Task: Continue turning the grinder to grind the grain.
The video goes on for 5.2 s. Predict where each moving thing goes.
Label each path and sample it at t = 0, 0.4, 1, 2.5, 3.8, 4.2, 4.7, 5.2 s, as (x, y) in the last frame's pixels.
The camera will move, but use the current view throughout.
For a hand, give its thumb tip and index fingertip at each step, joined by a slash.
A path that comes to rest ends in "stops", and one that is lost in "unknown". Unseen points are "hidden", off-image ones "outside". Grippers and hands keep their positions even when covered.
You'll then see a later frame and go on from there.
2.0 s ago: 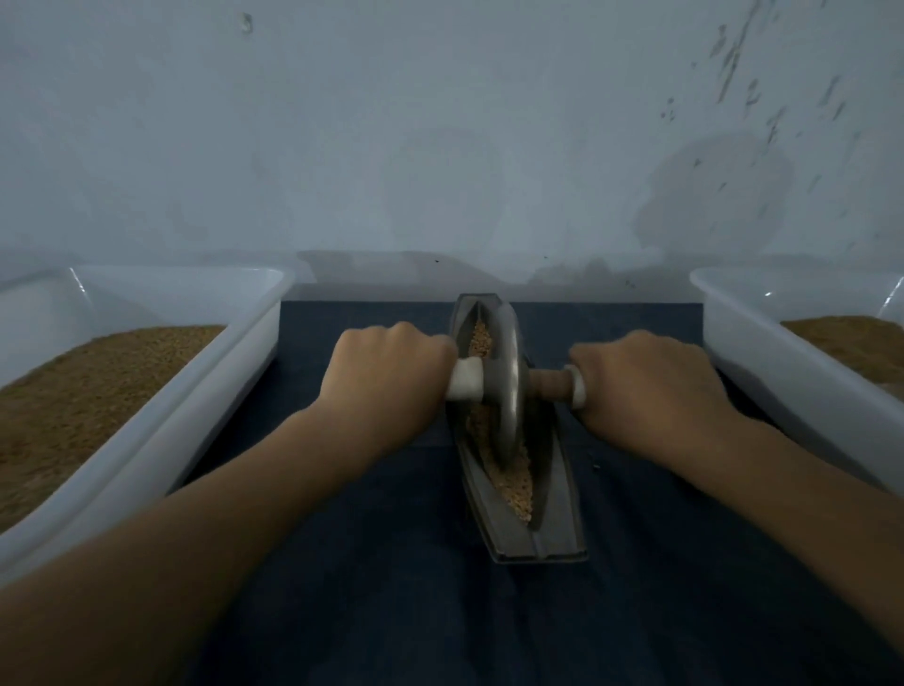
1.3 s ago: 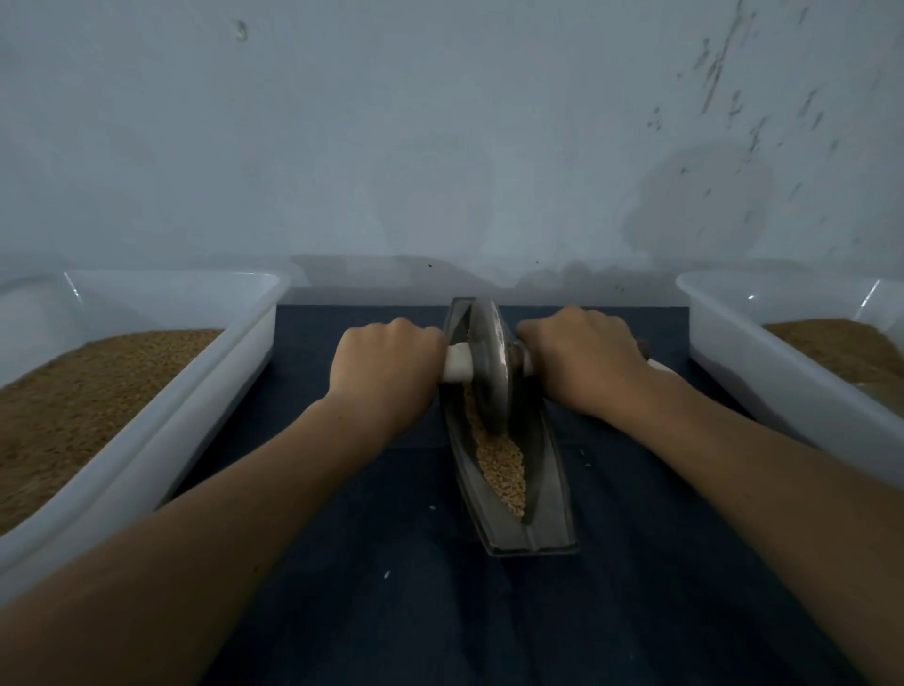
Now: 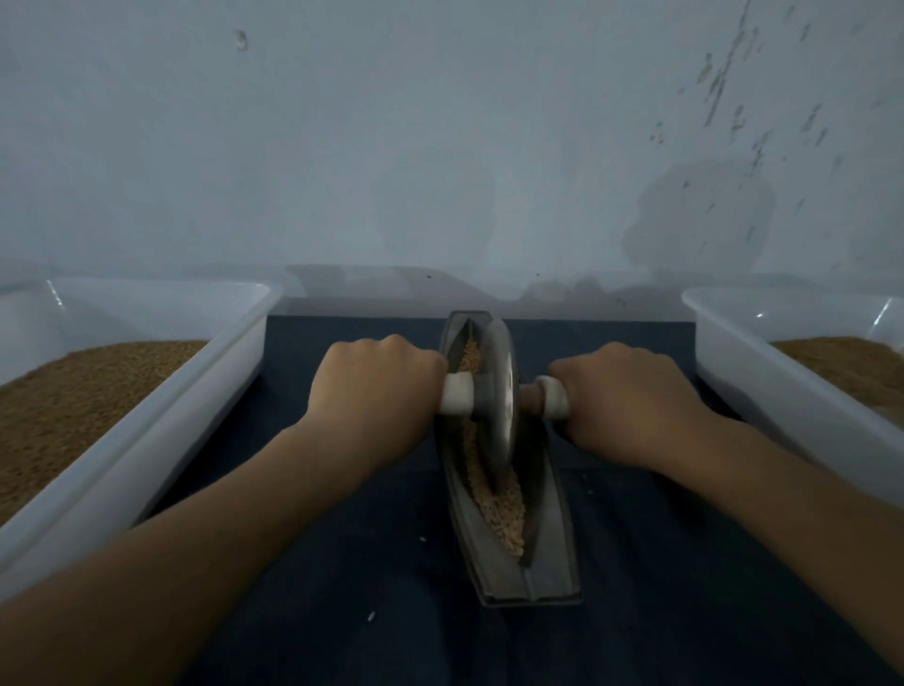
metal grinding wheel with white handles: (499, 396) (498, 394) (493, 375) (497, 409) (491, 384) (487, 374) (510, 421) (496, 400)
left hand: (409, 394)/(412, 386) (416, 393)/(415, 381) (417, 368)/(418, 359) (411, 413)/(409, 399) (415, 382)/(414, 374) (412, 375)/(411, 370) (395, 432)/(406, 406) (412, 403)/(411, 394)
right hand: (562, 416)/(583, 411) (560, 407)/(581, 405) (551, 387)/(564, 388) (569, 423)/(588, 416) (554, 391)/(566, 390) (543, 379)/(550, 374) (581, 439)/(598, 428) (559, 410)/(576, 404)

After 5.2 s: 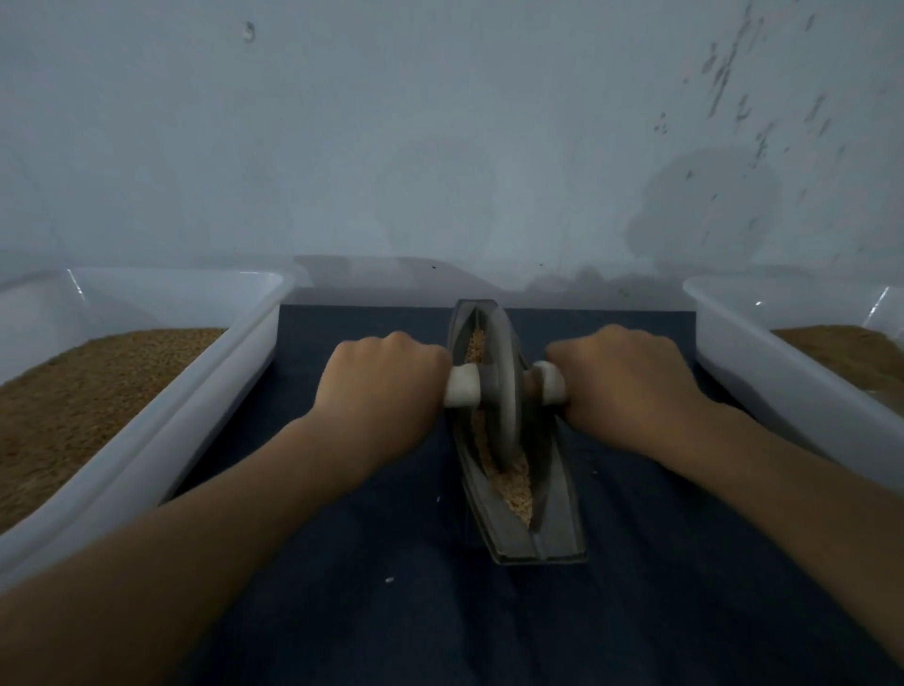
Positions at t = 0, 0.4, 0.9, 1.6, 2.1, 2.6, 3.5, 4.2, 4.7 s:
metal grinding wheel with white handles: (503, 383) (496, 351) (514, 406) (512, 391) (503, 385) (487, 337) (508, 397) (503, 395) (482, 340)
left hand: (422, 387)/(422, 378) (426, 350)/(425, 345) (409, 414)/(420, 384) (408, 401)/(418, 381) (412, 397)/(417, 379) (424, 335)/(424, 331) (411, 404)/(417, 387) (407, 411)/(413, 394) (423, 348)/(422, 346)
right hand: (563, 394)/(580, 387) (550, 367)/(557, 361) (585, 418)/(605, 409) (576, 413)/(594, 402) (569, 403)/(581, 394) (534, 341)/(542, 340) (579, 414)/(598, 407) (575, 408)/(591, 401) (540, 347)/(546, 344)

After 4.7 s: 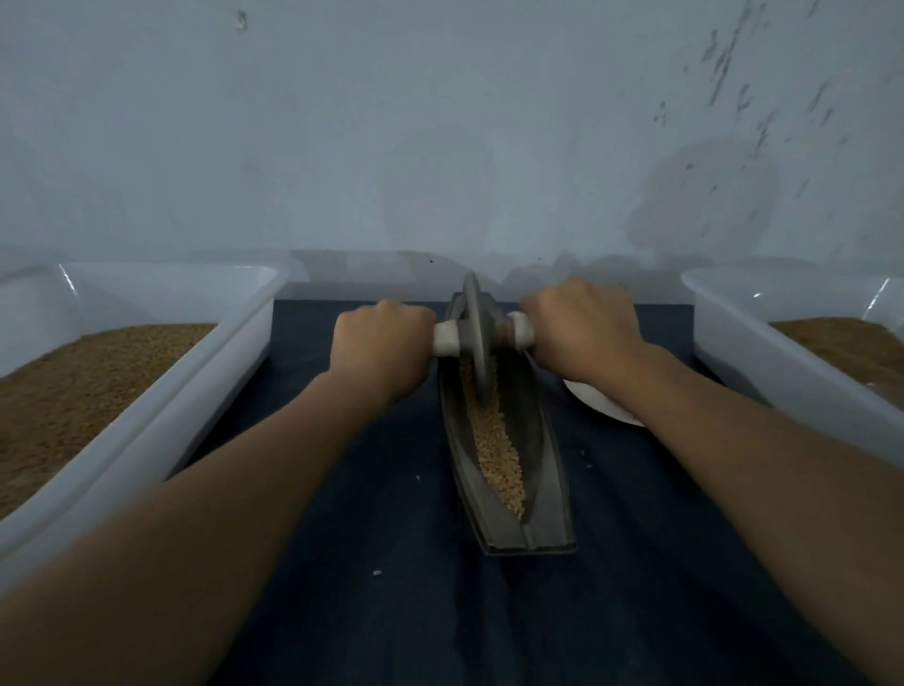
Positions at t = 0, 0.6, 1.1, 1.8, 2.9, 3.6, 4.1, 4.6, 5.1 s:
metal grinding wheel with white handles: (477, 334) (486, 326) (497, 364) (500, 362) (486, 347) (483, 342) (490, 317) (500, 395) (492, 370)
left hand: (417, 343)/(417, 340) (421, 324)/(423, 317) (420, 361)/(420, 353) (422, 350)/(423, 343) (422, 351)/(429, 343) (421, 350)/(428, 343) (423, 310)/(425, 307) (408, 401)/(411, 387) (415, 368)/(417, 361)
right hand: (535, 341)/(542, 338) (536, 335)/(545, 336) (559, 374)/(575, 372) (553, 369)/(564, 366) (549, 362)/(557, 361) (542, 359)/(558, 358) (532, 337)/(544, 338) (579, 406)/(592, 406) (559, 383)/(568, 380)

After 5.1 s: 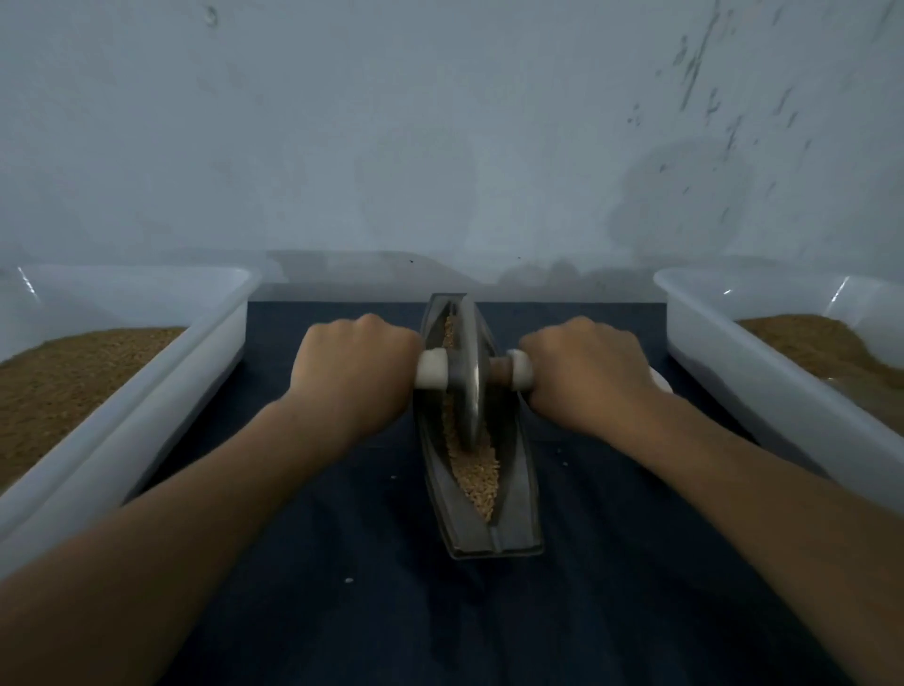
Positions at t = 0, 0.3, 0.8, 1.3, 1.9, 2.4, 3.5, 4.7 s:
metal grinding wheel with white handles: (469, 371) (471, 382) (472, 381) (465, 335) (462, 331) (469, 367) (480, 395) (474, 364)
left hand: (392, 370)/(394, 363) (381, 383)/(385, 373) (380, 387)/(386, 373) (391, 334)/(394, 333) (388, 334)/(390, 332) (380, 376)/(384, 364) (383, 406)/(388, 381) (399, 369)/(400, 355)
right hand: (536, 382)/(544, 379) (541, 390)/(554, 384) (548, 397)/(559, 387) (523, 338)/(530, 338) (526, 329)/(527, 325) (545, 381)/(552, 370) (561, 415)/(577, 405) (542, 386)/(551, 383)

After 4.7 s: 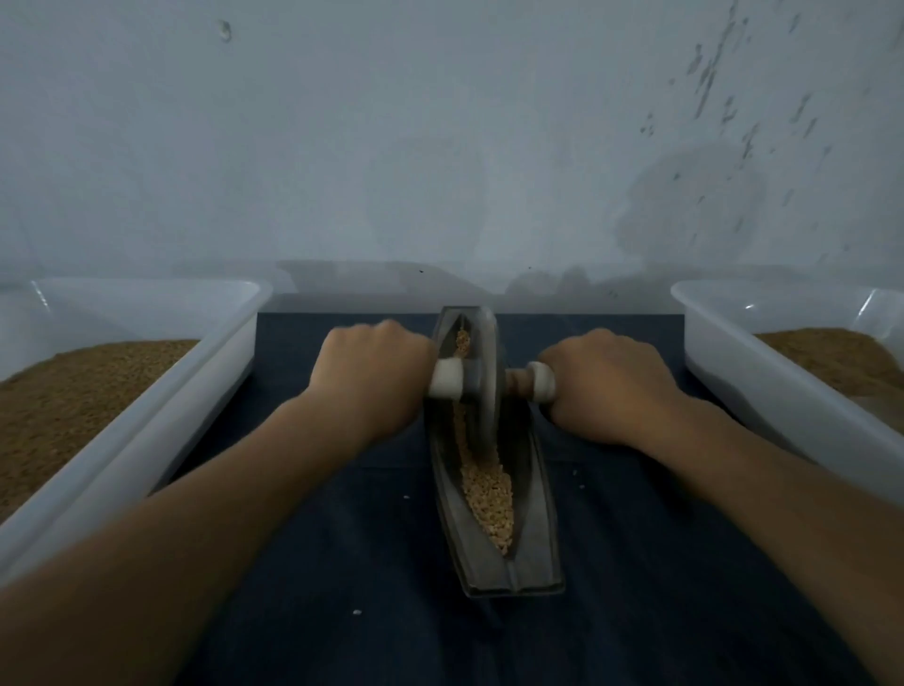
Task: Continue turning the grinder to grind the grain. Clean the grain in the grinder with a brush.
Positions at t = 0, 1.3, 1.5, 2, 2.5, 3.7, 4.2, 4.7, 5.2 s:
metal grinding wheel with white handles: (486, 380) (466, 358) (434, 352) (329, 320) (353, 326) (335, 317) (345, 320) stops
orange-handled brush: hidden (649, 439) (649, 439) (642, 421) (467, 305) (451, 333) (455, 331) (500, 369) (477, 455)
left hand: (409, 385)/(411, 371) (401, 368)/(403, 369) (387, 388)/(383, 391) (350, 390)/(333, 399) (358, 391)/(343, 397) (347, 392)/(333, 397) stops
right hand: (556, 403)/(566, 401) (533, 364)/(520, 339) (593, 376)/(595, 262) (671, 455)/(654, 419) (473, 301)/(484, 311) (456, 309)/(475, 337) (457, 303)/(482, 333) (507, 296)/(514, 324) (479, 413)/(493, 445)

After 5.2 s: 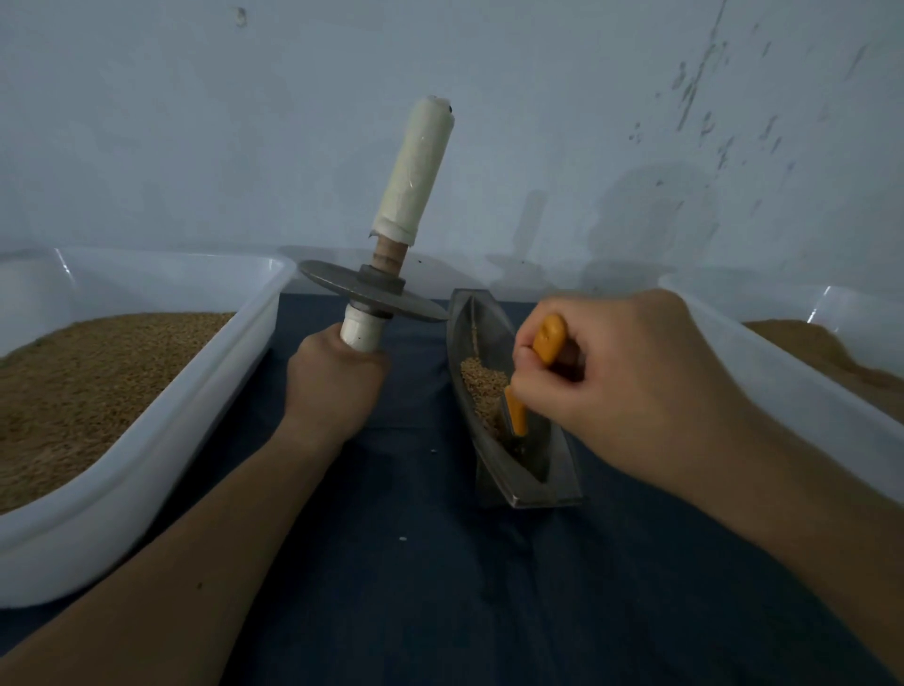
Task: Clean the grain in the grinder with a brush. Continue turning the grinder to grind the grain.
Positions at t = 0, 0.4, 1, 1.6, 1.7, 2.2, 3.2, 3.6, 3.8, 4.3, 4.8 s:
metal grinding wheel with white handles: (374, 290) (379, 292) (378, 291) (392, 292) (400, 296) (430, 314) (487, 358) (494, 350) (487, 327) (498, 356) (505, 366)
orange-handled brush: (525, 389) (536, 396) (511, 389) (515, 356) (515, 358) (689, 323) (669, 408) (663, 434) (663, 434) hidden hidden
left hand: (376, 358)/(367, 362) (378, 359)/(369, 362) (379, 356)/(369, 362) (382, 356)/(375, 362) (385, 356)/(377, 363) (405, 370)/(398, 366) (423, 368)/(424, 361) (426, 346)/(431, 341) (429, 328)/(433, 322) (431, 360)/(431, 349) (429, 371)/(433, 357)
right hand: (526, 356)/(539, 381) (526, 363)/(548, 391) (521, 366)/(525, 386) (532, 327)/(531, 345) (533, 331)/(531, 349) (762, 296)/(734, 299) (577, 370)/(553, 325) (551, 356)/(557, 343) (541, 339)/(550, 329) (549, 368)/(566, 361) (552, 378)/(580, 370)

